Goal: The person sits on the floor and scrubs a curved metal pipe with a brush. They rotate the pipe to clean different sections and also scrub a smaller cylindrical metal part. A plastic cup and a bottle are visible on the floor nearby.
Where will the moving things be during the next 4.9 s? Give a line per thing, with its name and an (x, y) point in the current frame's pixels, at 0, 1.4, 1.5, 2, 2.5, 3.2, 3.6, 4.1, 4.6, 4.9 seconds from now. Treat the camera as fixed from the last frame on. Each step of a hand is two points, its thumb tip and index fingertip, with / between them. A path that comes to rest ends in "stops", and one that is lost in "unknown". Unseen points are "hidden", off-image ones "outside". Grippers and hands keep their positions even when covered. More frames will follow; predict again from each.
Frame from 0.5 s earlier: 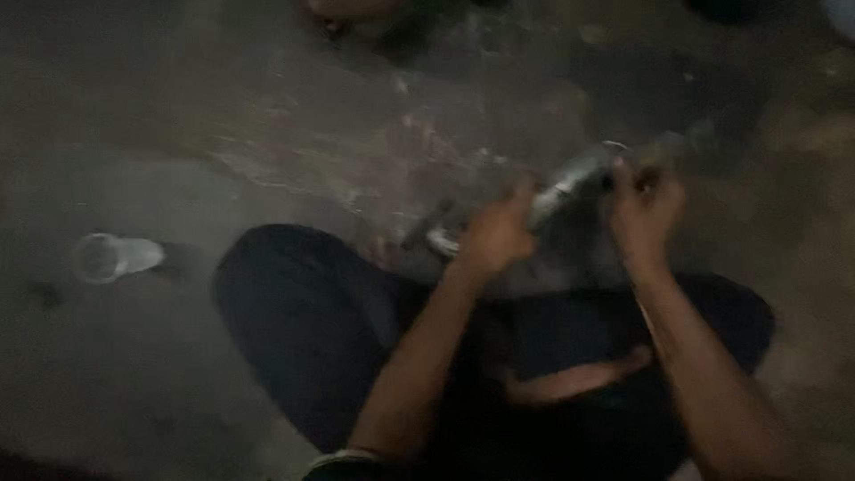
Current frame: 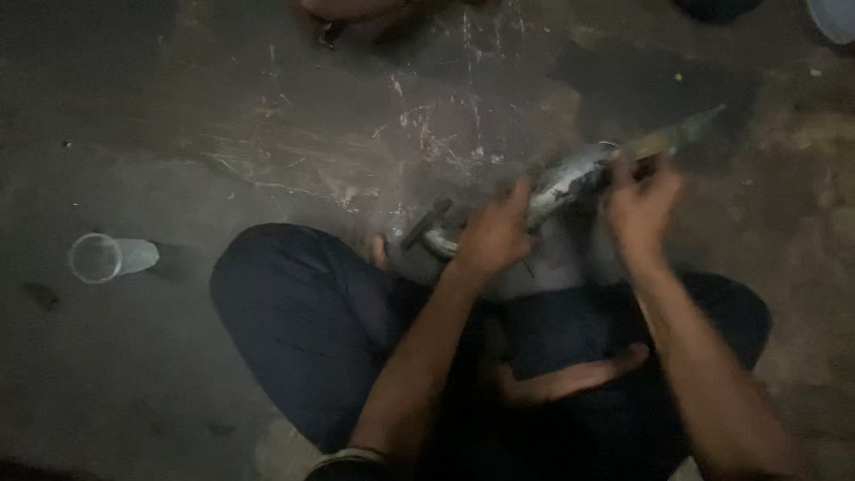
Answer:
flat scrubbing brush: (647, 154) (651, 168) (655, 156) (661, 170) (646, 189) (642, 168) (642, 170) (644, 172) (646, 169) (643, 158)
left hand: (528, 238)/(528, 184) (528, 235)/(530, 190) (530, 237)/(530, 194) (531, 241)/(529, 186) (534, 228)/(527, 171) (535, 236)/(529, 174) (524, 234)/(529, 173) (528, 229)/(523, 178) (536, 233)/(527, 179) (528, 220)/(528, 172)
right hand: (614, 153)/(624, 168) (620, 162)/(628, 187) (630, 160)/(632, 182) (629, 171)/(626, 182) (621, 172)/(632, 189) (612, 163)/(614, 175) (618, 171)/(623, 179) (617, 164)/(624, 182) stops

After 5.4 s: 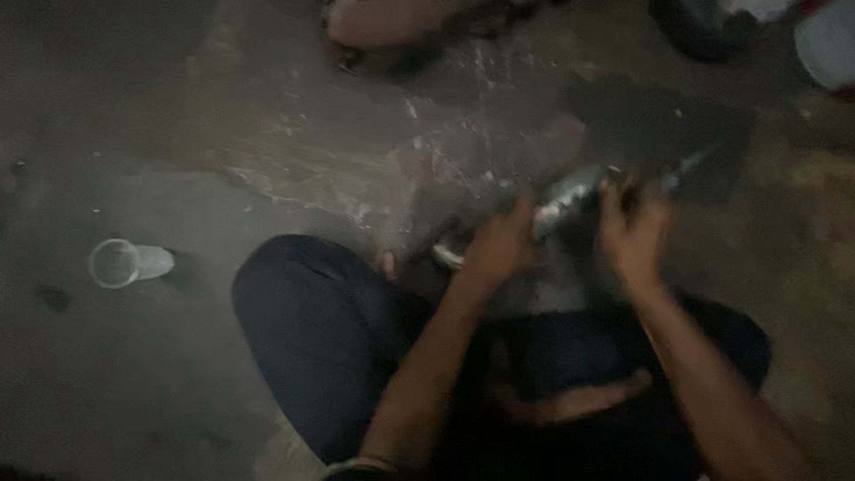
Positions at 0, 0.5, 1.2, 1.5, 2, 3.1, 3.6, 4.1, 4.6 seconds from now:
flat scrubbing brush: (633, 188) (604, 189) (621, 177) (606, 193) (576, 186) (609, 193) (617, 201) (621, 193) (628, 193)
left hand: (536, 252)/(529, 203) (539, 252)/(533, 203) (536, 251)/(532, 195) (543, 248)/(537, 196) (539, 238)/(531, 195) (541, 230)/(539, 193) (547, 249)/(534, 194) stops
right hand: (606, 185)/(614, 203) (583, 202)/(588, 205) (593, 195)/(596, 203) (589, 207)/(599, 205) (562, 200)/(573, 195) (582, 199)/(600, 219) (593, 204)/(607, 214) (595, 201)/(602, 206) (599, 205)/(612, 222)

